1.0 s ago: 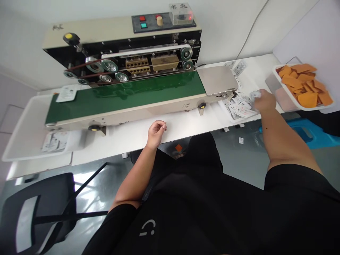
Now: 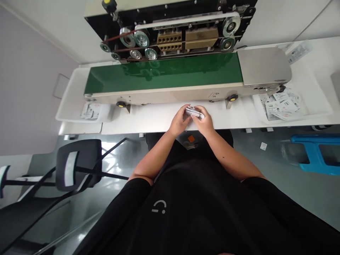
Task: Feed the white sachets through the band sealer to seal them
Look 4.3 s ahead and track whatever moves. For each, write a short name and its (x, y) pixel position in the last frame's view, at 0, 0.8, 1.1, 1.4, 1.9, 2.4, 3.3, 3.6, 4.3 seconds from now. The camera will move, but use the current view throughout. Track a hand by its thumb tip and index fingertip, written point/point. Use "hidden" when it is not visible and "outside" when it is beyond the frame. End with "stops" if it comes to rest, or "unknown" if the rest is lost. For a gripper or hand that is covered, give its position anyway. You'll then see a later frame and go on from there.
stack of white sachets: (194, 112) (192, 114) (183, 110) stops
white sachet: hidden hidden (214, 106) (220, 99) (247, 43) (222, 46) (204, 47) stops
white sachet: hidden hidden hidden hidden hidden hidden hidden (194, 110) (240, 44)
left hand: (192, 118)/(190, 106) (192, 119)/(189, 109) (186, 113)/(182, 106) stops
right hand: (191, 116)/(193, 108) (197, 114)/(201, 115) (220, 103)/(217, 104) (218, 103)/(223, 97) (250, 53)/(249, 53) (228, 52)/(234, 48) (220, 74)/(220, 76) (193, 116)/(193, 117) (244, 57)/(243, 52)

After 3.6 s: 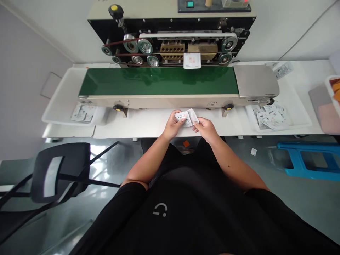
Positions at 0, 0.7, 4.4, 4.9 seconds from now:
white sachet: (193, 117) (237, 60) hidden hidden
right hand: (192, 122)/(191, 123) (240, 72)/(240, 67) unknown

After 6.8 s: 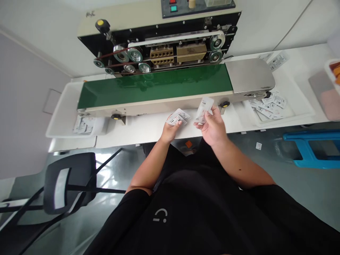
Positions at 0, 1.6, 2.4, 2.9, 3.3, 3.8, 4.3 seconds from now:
white sachet: (203, 110) (204, 58) (166, 66) stops
white sachet: hidden hidden (253, 62) (214, 63) (188, 63) stops
white sachet: hidden hidden hidden hidden hidden (188, 120) (235, 58)
right hand: (207, 109)/(207, 108) (214, 56)/(217, 59) (249, 77)/(245, 79) unknown

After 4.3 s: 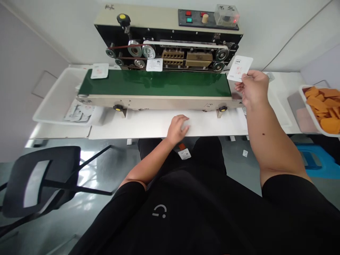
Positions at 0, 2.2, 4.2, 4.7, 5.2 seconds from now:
white sachet: (240, 69) (148, 63) hidden hidden hidden
left hand: (191, 130)/(191, 123) (183, 122)/(185, 120) (183, 122)/(185, 120) (184, 123)/(186, 121) (190, 126)/(190, 119)
right hand: (242, 78)/(240, 76) (250, 109)/(252, 105) unknown

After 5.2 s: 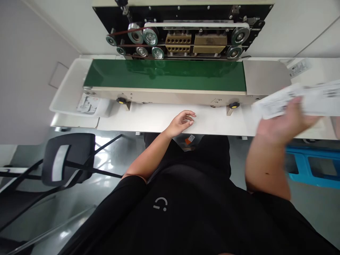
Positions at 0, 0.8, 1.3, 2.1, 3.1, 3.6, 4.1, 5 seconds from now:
stack of white sachets: (297, 101) (195, 115) (194, 113) (195, 114) (185, 113) (182, 116) (183, 115) (181, 113)
white sachet: hidden hidden hidden hidden (193, 116) (190, 111) (260, 51) (213, 53)
left hand: (193, 123)/(194, 115) (192, 117)/(193, 111) (193, 117)/(190, 112) (196, 122)/(193, 112) (186, 121)/(190, 105) (188, 126)/(190, 106) (189, 124)/(188, 106) (185, 119)/(187, 107)
right hand: (277, 101)/(299, 88) (191, 117)/(194, 111) (197, 113)/(199, 108) (197, 113)/(198, 112) (197, 111)/(194, 111) (194, 107)/(192, 109) (254, 63)/(252, 60) (242, 74)/(244, 72)

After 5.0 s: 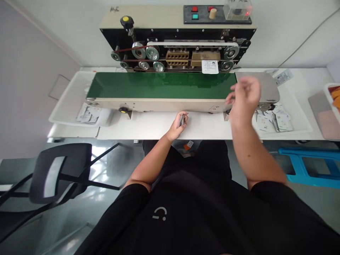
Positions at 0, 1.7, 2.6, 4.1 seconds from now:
white sachet: hidden (240, 68) (196, 68) (196, 68)
white sachet: hidden hidden (190, 127) (238, 66)
left hand: (186, 125)/(187, 115) (185, 119)/(192, 114) (189, 124)/(198, 119) (193, 125)/(192, 125)
right hand: (236, 85)/(238, 82) (243, 77)/(244, 75) (191, 131)/(193, 132) (243, 75)/(245, 72)

